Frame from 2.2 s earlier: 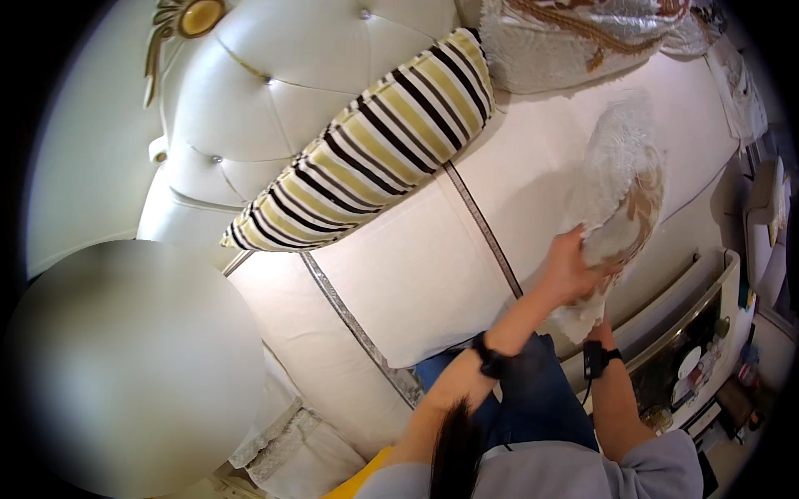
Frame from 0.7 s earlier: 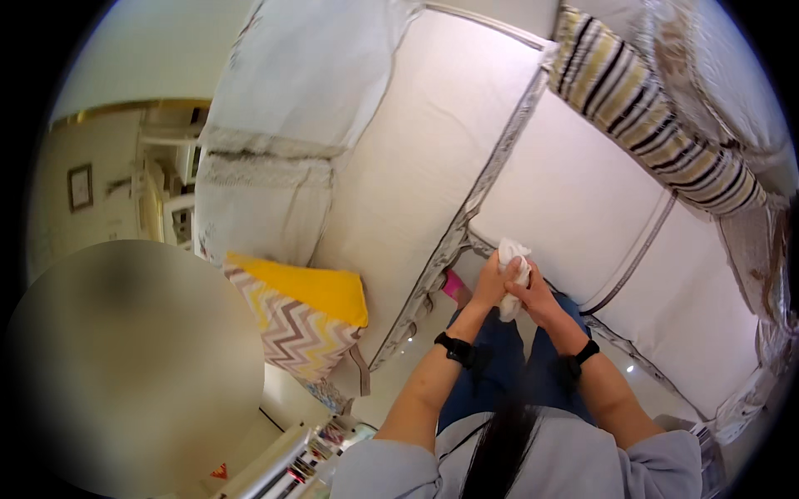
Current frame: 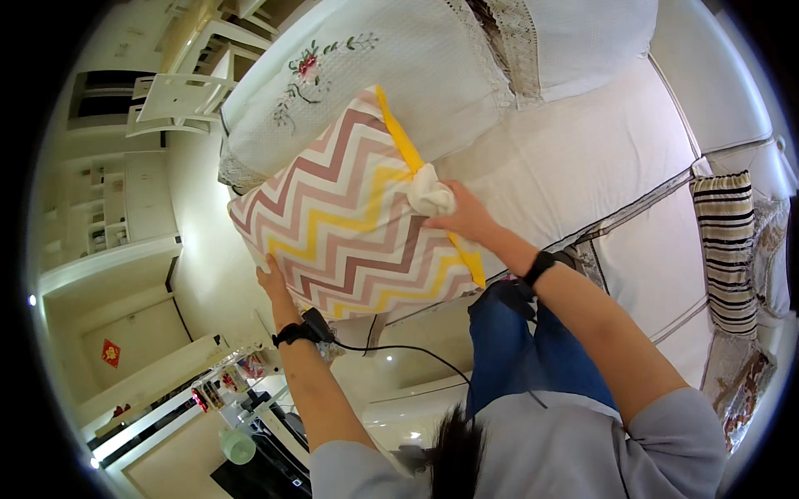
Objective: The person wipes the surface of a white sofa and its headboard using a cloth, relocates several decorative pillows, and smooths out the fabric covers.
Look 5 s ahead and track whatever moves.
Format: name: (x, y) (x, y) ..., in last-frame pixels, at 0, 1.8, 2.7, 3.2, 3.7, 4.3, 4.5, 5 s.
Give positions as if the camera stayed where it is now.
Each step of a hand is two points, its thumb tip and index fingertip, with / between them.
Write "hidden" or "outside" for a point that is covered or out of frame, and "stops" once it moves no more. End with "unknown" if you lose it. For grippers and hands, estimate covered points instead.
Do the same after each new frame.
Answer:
white cleaning cloth: (429, 193) hidden (679, 257) (703, 159) (697, 115) (753, 97) (735, 64) (715, 84)
pink and yellow chevron pillow: (353, 215) (694, 328) (716, 336) stops
left hand: (270, 253)/(259, 262) (706, 326)/(708, 318) (638, 167)/(634, 160) (695, 185)/(697, 158) (696, 124)/(692, 116) (741, 92)/(749, 93) (726, 60)/(736, 57) (712, 94)/(713, 76)
right hand: (429, 225)/(439, 187) (674, 407)/(671, 405) (683, 254)/(680, 251) (707, 165)/(688, 155) (723, 151)/(708, 147) (749, 117)/(760, 116) (747, 115)/(760, 105) unknown

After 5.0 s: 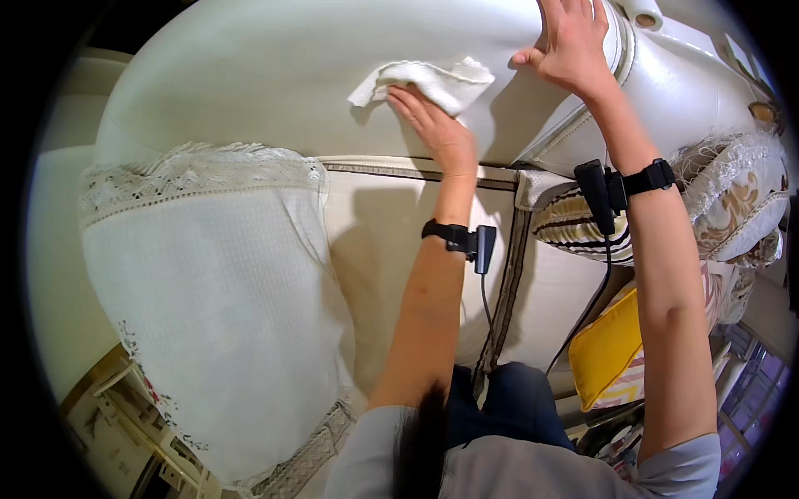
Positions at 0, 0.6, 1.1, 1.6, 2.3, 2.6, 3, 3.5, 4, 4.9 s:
white cleaning cloth: (427, 85) (478, 139) outside outside (342, 40) (559, 4) (603, 51) (161, 393) hidden hidden
large pillow with white embroidered cover: (218, 312) (218, 312) (218, 312) (218, 312) (218, 312) (218, 312) (218, 312) (243, 306) (284, 334) outside
left hand: (441, 108)/(408, 81) (502, 143)/(492, 133) (474, 15)/outside (365, 37)/outside (387, 68)/(372, 46) (524, 18)/outside (577, 63)/(586, 47) (186, 400)/(163, 403) (317, 446)/(290, 438) unknown
right hand: (517, 59)/outside (504, 53)/outside (505, 54)/outside (494, 36)/outside (493, 38)/outside (523, 67)/(576, 11) (554, 31)/outside (501, 303)/(497, 296) (508, 351)/(501, 348) unknown

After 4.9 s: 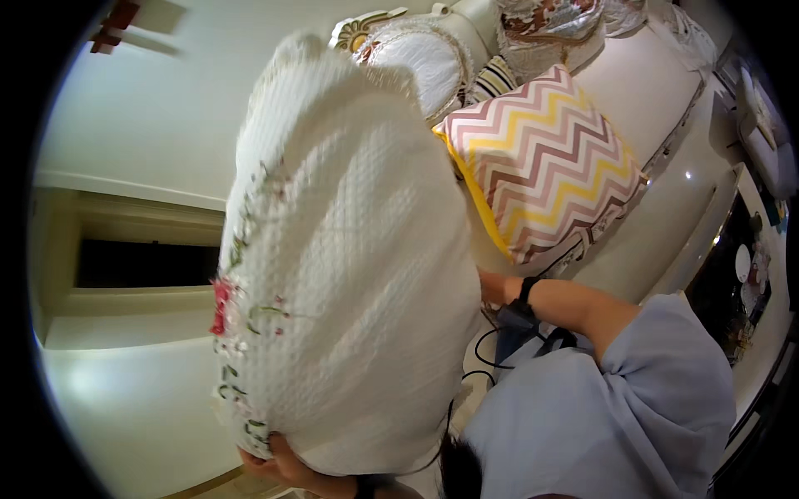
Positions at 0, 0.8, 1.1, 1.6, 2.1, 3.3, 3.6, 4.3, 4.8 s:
white cleaning cloth: hidden (448, 44) (450, 63) (446, 172) (443, 339) (378, 490) outside (431, 303) (508, 35)
large pillow with white embroidered cover: (350, 268) (581, 108) (563, 118) (526, 99) (515, 131) (563, 189) stops
large pillow with white embroidered cover: (367, 439) (367, 439) (367, 439) (367, 439) (367, 439) (398, 475) (316, 463) (546, 80) (497, 91)
left hand: (265, 436)/(241, 426) (475, 56)/(452, 64) (472, 77)/(455, 82) (490, 179)/(465, 183) (448, 336)/(445, 344) (379, 493)/(372, 493) outside unknown

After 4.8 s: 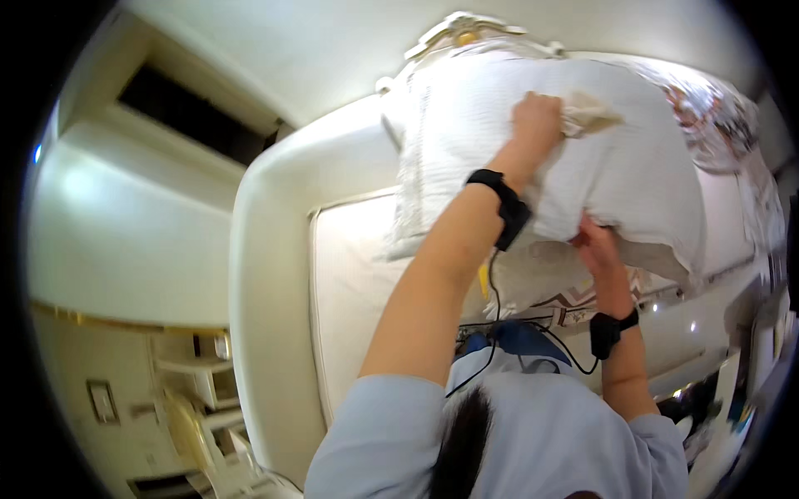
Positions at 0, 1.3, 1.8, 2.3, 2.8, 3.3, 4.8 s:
white cleaning cloth: (584, 116) (350, 267) (340, 246) (308, 258) (287, 284) (272, 280) (243, 238)
large pillow with white embroidered cover: (549, 156) (275, 168) stops
left hand: (559, 119)/(555, 116) (362, 306)/(354, 288) (331, 278)/(328, 269) (296, 265)/(298, 263) (275, 271)/(284, 271) (261, 274)/(264, 275) (233, 242)/(232, 244)
right hand: (580, 216)/(569, 205) (347, 285)/(357, 288) (339, 251)/(345, 255) (310, 261)/(319, 250) (293, 288)/(287, 273) (277, 267)/(277, 262) (247, 246)/(241, 229)

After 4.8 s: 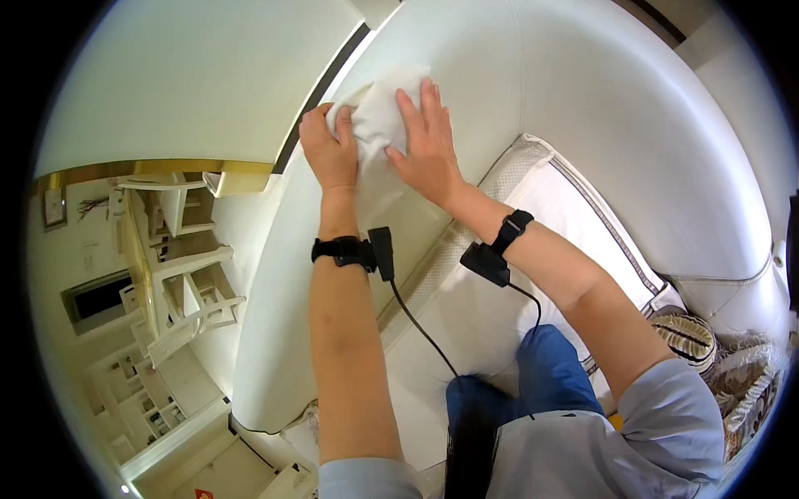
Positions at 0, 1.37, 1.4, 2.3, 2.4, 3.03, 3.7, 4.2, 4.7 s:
white cleaning cloth: (381, 119) (446, 95) (447, 96) (447, 51) (423, 45) outside (421, 47) (458, 188) (374, 171)
left hand: (341, 110)/(331, 107) (330, 158)/(314, 141) (330, 158)/(314, 141) (330, 156)/(315, 139) (331, 157)/(314, 140) (333, 157)/(317, 137) (330, 157)/(313, 138) (330, 148)/(315, 132) (267, 265)/(249, 254)
right hand: (385, 154)/(398, 98) (422, 110)/(445, 78) (422, 114)/(447, 83) (431, 59)/(444, 39) (398, 71)/(403, 48) (446, 10)/outside (420, 76)/(415, 44) (446, 180)/(462, 173) (359, 231)/(357, 199)

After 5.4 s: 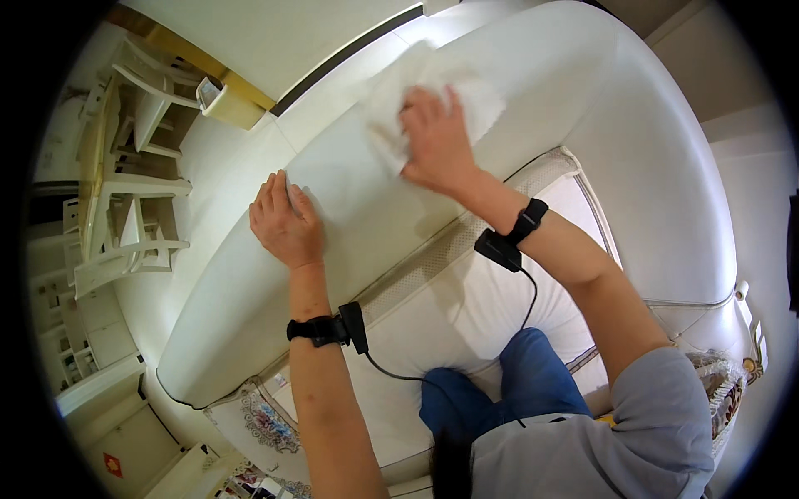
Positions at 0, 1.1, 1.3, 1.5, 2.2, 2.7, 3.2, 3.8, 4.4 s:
white cleaning cloth: (431, 106) (426, 217) (450, 222) (397, 203) (314, 206) (309, 197) (312, 200) (314, 204) (327, 213)
left hand: (291, 188)/(281, 174) (280, 199)/(270, 185) (308, 176)/(299, 161) (284, 194)/(274, 181) (240, 253)/(225, 242) (242, 254)/(226, 242) (243, 257)/(226, 245) (241, 256)/(225, 244) (231, 261)/(224, 248)
right hand: (387, 150)/(405, 118) (418, 215)/(440, 205) (435, 214)/(453, 211) (363, 224)/(400, 191) (305, 223)/(290, 196) (299, 220)/(289, 191) unknown

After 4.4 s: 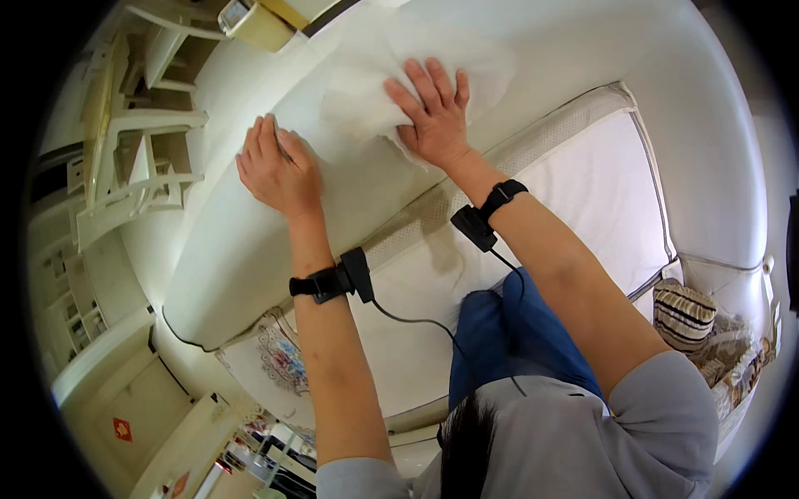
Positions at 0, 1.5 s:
white cleaning cloth: (418, 77) (428, 165)
left hand: (281, 132)/(272, 118) (407, 217)/(390, 201)
right hand: (398, 117)/(383, 84) (420, 196)/(420, 167)

